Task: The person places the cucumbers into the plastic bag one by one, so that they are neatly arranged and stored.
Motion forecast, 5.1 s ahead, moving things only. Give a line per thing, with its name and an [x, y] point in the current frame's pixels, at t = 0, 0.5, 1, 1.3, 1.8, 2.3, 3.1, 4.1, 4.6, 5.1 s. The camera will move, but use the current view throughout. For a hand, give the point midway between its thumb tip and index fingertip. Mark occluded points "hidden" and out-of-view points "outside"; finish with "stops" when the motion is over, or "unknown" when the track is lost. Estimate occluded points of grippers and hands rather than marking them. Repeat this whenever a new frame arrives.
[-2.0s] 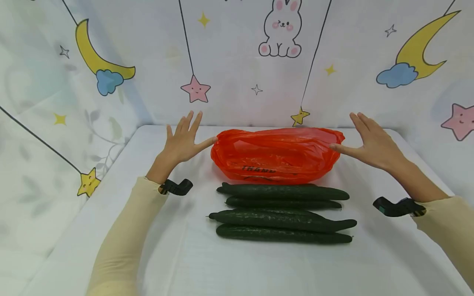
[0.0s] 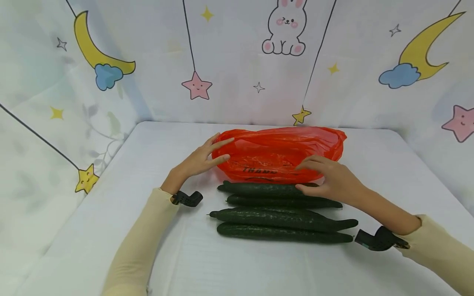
long slender green cucumber: [287, 191] [287, 191] [286, 191] [286, 190] [286, 189] [286, 189] [283, 181] [266, 161] [264, 152] [264, 152]
right hand: [301, 181] [291, 194] [289, 193] [286, 192] [285, 190] [286, 192] [289, 184] [274, 162] [271, 153] [268, 154]

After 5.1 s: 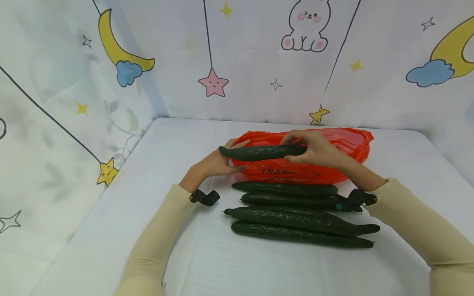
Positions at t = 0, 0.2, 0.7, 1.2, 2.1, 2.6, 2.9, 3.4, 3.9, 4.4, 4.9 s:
long slender green cucumber: [281, 151] [281, 152] [287, 154] [292, 156] [294, 157] [298, 163] stops
left hand: [248, 155] [247, 155] [248, 153] [247, 151] [244, 146] [246, 147] [245, 147] [245, 147] [249, 152] stops
right hand: [286, 153] [285, 154] [293, 156] [299, 158] [299, 159] [296, 164] [295, 166] [295, 166] [300, 162] [299, 165] [295, 176]

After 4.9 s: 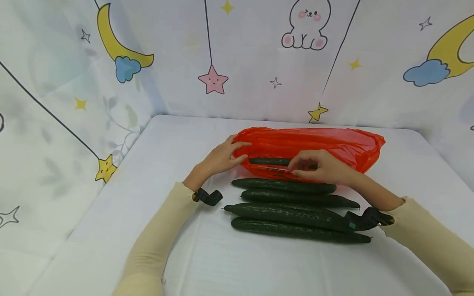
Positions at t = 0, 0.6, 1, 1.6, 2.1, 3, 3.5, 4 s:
thick cucumber with curved neck: [301, 216] [301, 216] [301, 216] [301, 216] [300, 215] [301, 209] [300, 200] [300, 189]
right hand: [295, 173] [295, 192] [293, 207] [290, 218] [290, 217] [291, 210] [293, 200] [294, 189]

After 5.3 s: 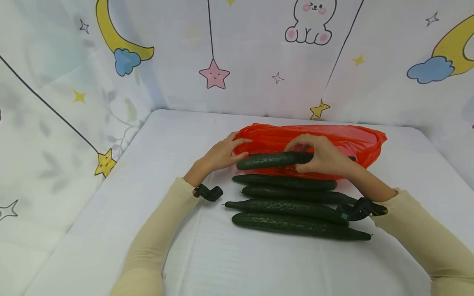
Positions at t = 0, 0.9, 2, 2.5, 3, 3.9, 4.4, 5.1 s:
thick cucumber with curved neck: [297, 158] [299, 151] [296, 147] [296, 149] stops
right hand: [293, 159] [295, 150] [288, 147] [287, 148] [287, 150] [285, 154] [281, 159] [281, 176]

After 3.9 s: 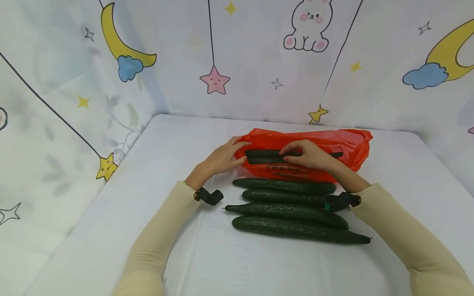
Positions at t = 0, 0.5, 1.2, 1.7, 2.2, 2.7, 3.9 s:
right hand: [284, 157] [281, 162] [281, 178] [279, 186] stops

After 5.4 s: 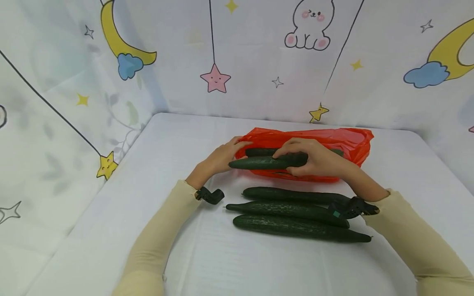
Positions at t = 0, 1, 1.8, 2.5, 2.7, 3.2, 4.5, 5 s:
shorter straight green cucumber: [284, 163] [294, 152] stops
right hand: [283, 164] [291, 154] [292, 152] [291, 153] [291, 152] [291, 156] [292, 196] [291, 197]

